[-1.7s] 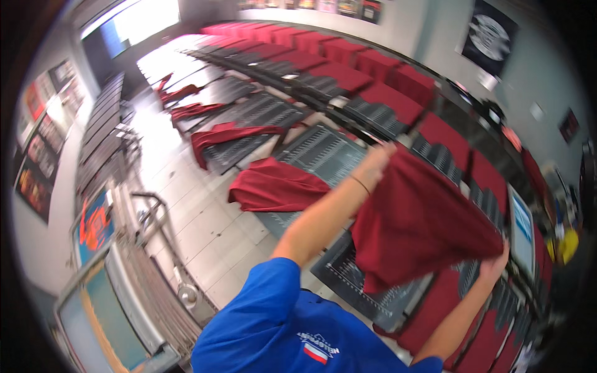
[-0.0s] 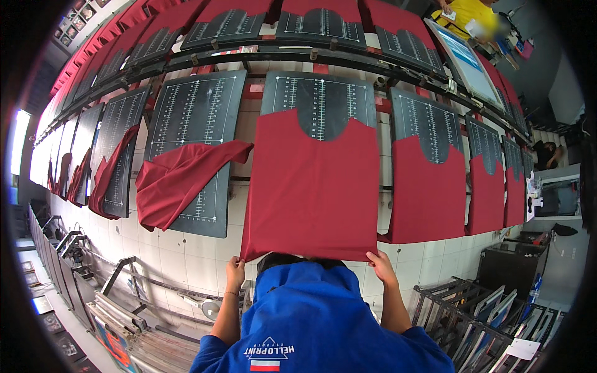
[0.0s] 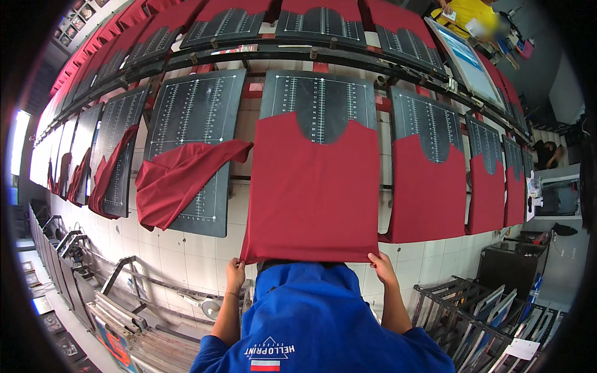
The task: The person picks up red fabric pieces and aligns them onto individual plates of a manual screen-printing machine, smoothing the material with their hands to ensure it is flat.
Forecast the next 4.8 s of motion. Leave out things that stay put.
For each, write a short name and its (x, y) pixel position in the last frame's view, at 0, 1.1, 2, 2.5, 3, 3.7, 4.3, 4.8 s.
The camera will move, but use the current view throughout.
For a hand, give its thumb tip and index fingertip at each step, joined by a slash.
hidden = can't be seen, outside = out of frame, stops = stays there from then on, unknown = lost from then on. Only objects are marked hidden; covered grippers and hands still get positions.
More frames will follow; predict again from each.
left hand: (242, 261)/(243, 263) (285, 135)/(285, 128) (281, 130)/(275, 130) (283, 124)/(273, 123) (270, 142)/(260, 123) (239, 210)/(233, 212) (245, 217)/(243, 218) (248, 271)/(246, 271)
right hand: (369, 255)/(366, 252) (373, 154)/(379, 150) (361, 136)/(364, 135) (360, 129)/(364, 128) (375, 144)/(388, 132) (385, 225)/(392, 222) (294, 227)/(291, 203) (261, 230)/(246, 208)

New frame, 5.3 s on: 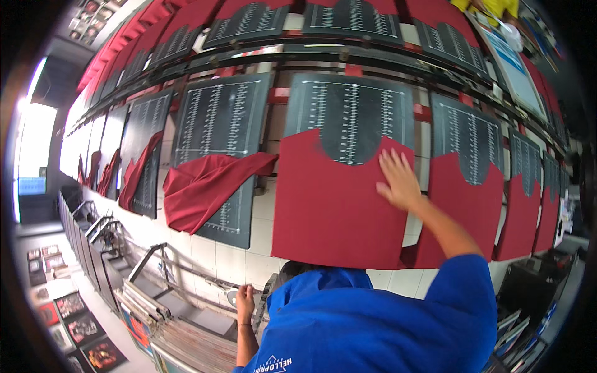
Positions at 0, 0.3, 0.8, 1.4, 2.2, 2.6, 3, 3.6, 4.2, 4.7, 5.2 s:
red fabric shirt panel: (207, 188) (207, 188) (225, 192) (181, 196) (139, 117) (150, 174) (211, 159) (227, 170) (240, 198) (206, 191) (205, 186)
left hand: (250, 286)/(251, 288) (210, 250)/(209, 248) (174, 207)/(193, 207) (142, 218)/(145, 217) (74, 119)/(72, 116) (120, 234)/(116, 223) (179, 188)/(182, 190) (177, 208)/(188, 211) (184, 240)/(183, 243) (191, 138)/(191, 129) (193, 126)/(190, 126)
right hand: (378, 191)/(382, 163) (340, 262)/(349, 238) (280, 212)/(298, 200) (169, 195)/(174, 188) (149, 6)/(173, 3) (256, 204)/(255, 199) (228, 200)/(237, 185) (278, 229)/(278, 224) (279, 276)/(282, 277) (245, 142)/(246, 129) (252, 131)/(257, 130)

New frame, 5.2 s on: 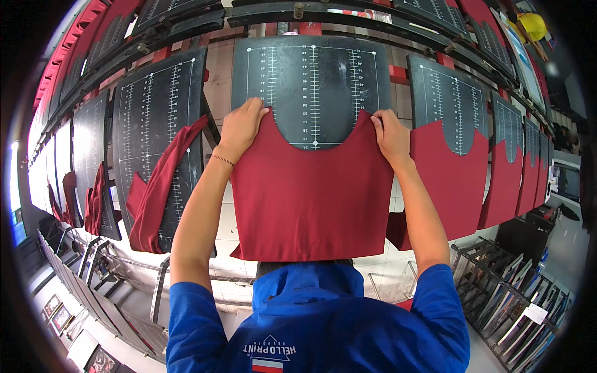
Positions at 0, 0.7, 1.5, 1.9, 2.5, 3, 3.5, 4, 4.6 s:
red fabric shirt panel: (157, 189) (157, 189) (157, 189) (157, 189) (157, 189) (157, 189) (148, 199) (155, 205) (125, 208)
left hand: (266, 109)/(257, 109) (229, 171)/(221, 161) (233, 228)/(244, 225) (234, 227)/(245, 229) (231, 260)/(235, 258) (228, 293)/(231, 292) (135, 242)/(133, 238) (138, 215)/(135, 212) (43, 180)/(48, 165)
right hand: (373, 118)/(377, 116) (404, 179)/(405, 175) (357, 235)/(369, 217) (290, 234)/(289, 205) (294, 258)/(276, 231) (348, 221)/(355, 190) (339, 115)/(371, 106) (176, 230)/(190, 221) (170, 257)/(175, 216)

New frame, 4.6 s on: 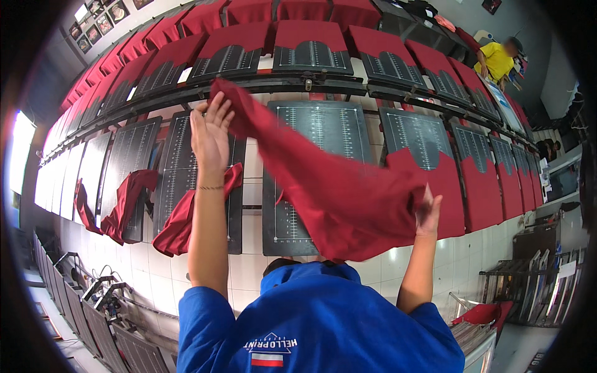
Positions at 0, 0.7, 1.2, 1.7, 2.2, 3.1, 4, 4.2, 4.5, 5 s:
red fabric shirt panel: (331, 191) (339, 204) (333, 137) (326, 194) (322, 198) (320, 212) (322, 201) stops
left hand: (198, 122)/(215, 113) (240, 154)/(265, 152) (191, 142)/(189, 145) (261, 238)/(258, 237) (256, 253)/(261, 254) (278, 235)/(272, 238) (288, 147)/(284, 146) (288, 148)/(283, 147) (268, 160)/(259, 152) (257, 222)/(254, 226)
right hand: (427, 195)/(413, 182) (444, 181)/(434, 170) (468, 128)/(458, 114) (388, 211)/(382, 211) (381, 243)/(380, 243) (378, 208)/(383, 199) (359, 149)/(362, 149) (358, 150)/(362, 149) (384, 164)/(388, 164) (388, 221)/(388, 226)

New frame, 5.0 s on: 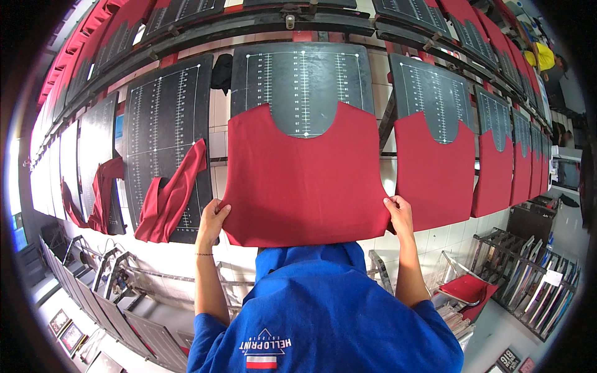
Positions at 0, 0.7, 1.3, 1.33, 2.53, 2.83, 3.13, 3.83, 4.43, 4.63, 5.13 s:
red fabric shirt panel: (170, 198) (170, 198) (170, 198) (170, 198) (170, 198) (174, 200) (179, 202) (179, 160) (165, 176) (151, 198) (72, 233)
red fabric shirt panel: (104, 191) (104, 191) (104, 191) (104, 191) (104, 191) (104, 191) (104, 191) (87, 211) (55, 246) stops
left hand: (230, 206)/(229, 209) (228, 206)/(225, 207) (238, 206)/(245, 207) (238, 207)/(245, 208) (192, 270)/(193, 271) (144, 217)/(134, 208) (141, 201)/(143, 204) (118, 175)/(107, 168) (175, 230)/(170, 208) (129, 218)/(126, 212) (31, 236)/(33, 210)
right hand: (386, 200)/(386, 204) (381, 198)/(390, 192) (281, 247)/(259, 226) (283, 244)/(259, 224) (292, 245)/(296, 218) (224, 220)/(235, 193) (189, 208)/(198, 207) (169, 201)/(179, 196) (129, 209)/(125, 201) (92, 263)/(88, 250) unknown

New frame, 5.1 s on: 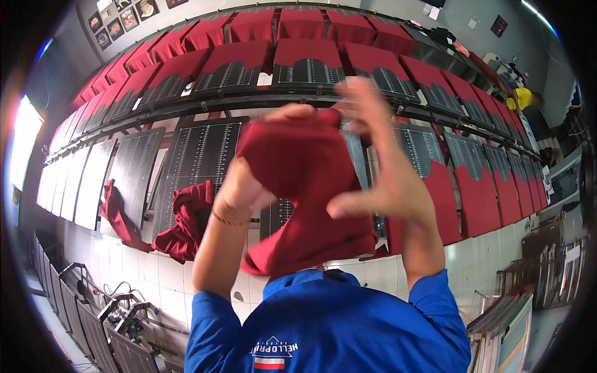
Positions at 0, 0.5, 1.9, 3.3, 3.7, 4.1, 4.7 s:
red fabric shirt panel: (306, 186) (315, 126) (315, 223) (317, 215) (317, 212) (317, 216) (318, 218)
left hand: (262, 127)/(305, 108) (216, 98)/(212, 88) (252, 246)/(265, 249) (286, 161)/(280, 162) (287, 157)/(281, 158) (259, 181)/(253, 178) (251, 237)/(257, 239)
right hand: (330, 218)/(345, 95) (442, 52)/(443, 50) (376, 250)/(370, 250) (351, 164)/(354, 164) (348, 160)/(352, 160) (381, 171)/(386, 171) (385, 239)/(385, 245)

